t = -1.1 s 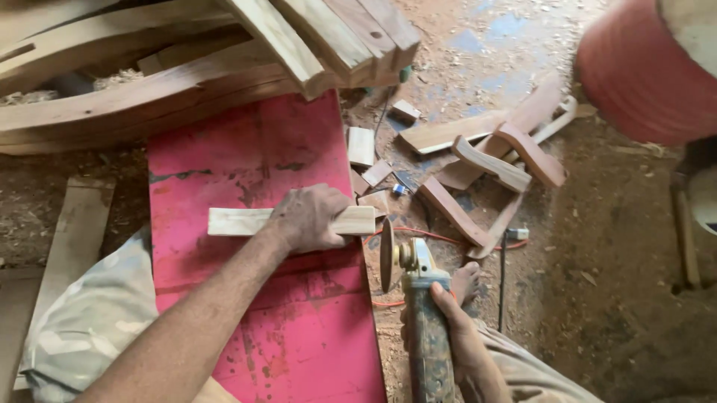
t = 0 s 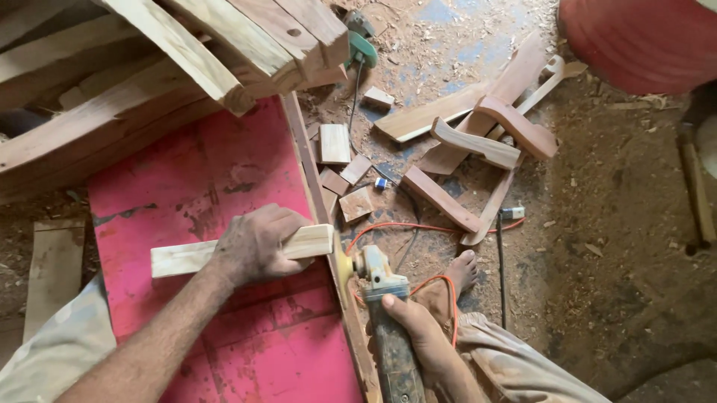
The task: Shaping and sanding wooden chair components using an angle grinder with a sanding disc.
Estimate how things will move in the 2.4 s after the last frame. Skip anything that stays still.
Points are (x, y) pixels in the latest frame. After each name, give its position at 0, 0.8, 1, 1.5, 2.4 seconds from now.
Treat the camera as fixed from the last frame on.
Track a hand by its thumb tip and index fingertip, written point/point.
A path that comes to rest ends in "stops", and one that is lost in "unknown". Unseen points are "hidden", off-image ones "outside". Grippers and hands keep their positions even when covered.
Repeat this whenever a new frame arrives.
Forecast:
pale curved wooden chair piece: (241, 251) (242, 230) (247, 249) (222, 234) (286, 290)
angle grinder with sanding disc: (390, 330) (439, 318) (458, 329) (448, 336) (468, 341)
left hand: (301, 257)/(303, 229) (319, 226)/(329, 219) (298, 210)/(311, 185) (138, 243)/(129, 212) (263, 306)/(304, 310)
right hand: (388, 299)/(374, 325) (455, 274)/(431, 277) (481, 285)/(448, 295) (474, 301)/(438, 303) (499, 317)/(459, 309)

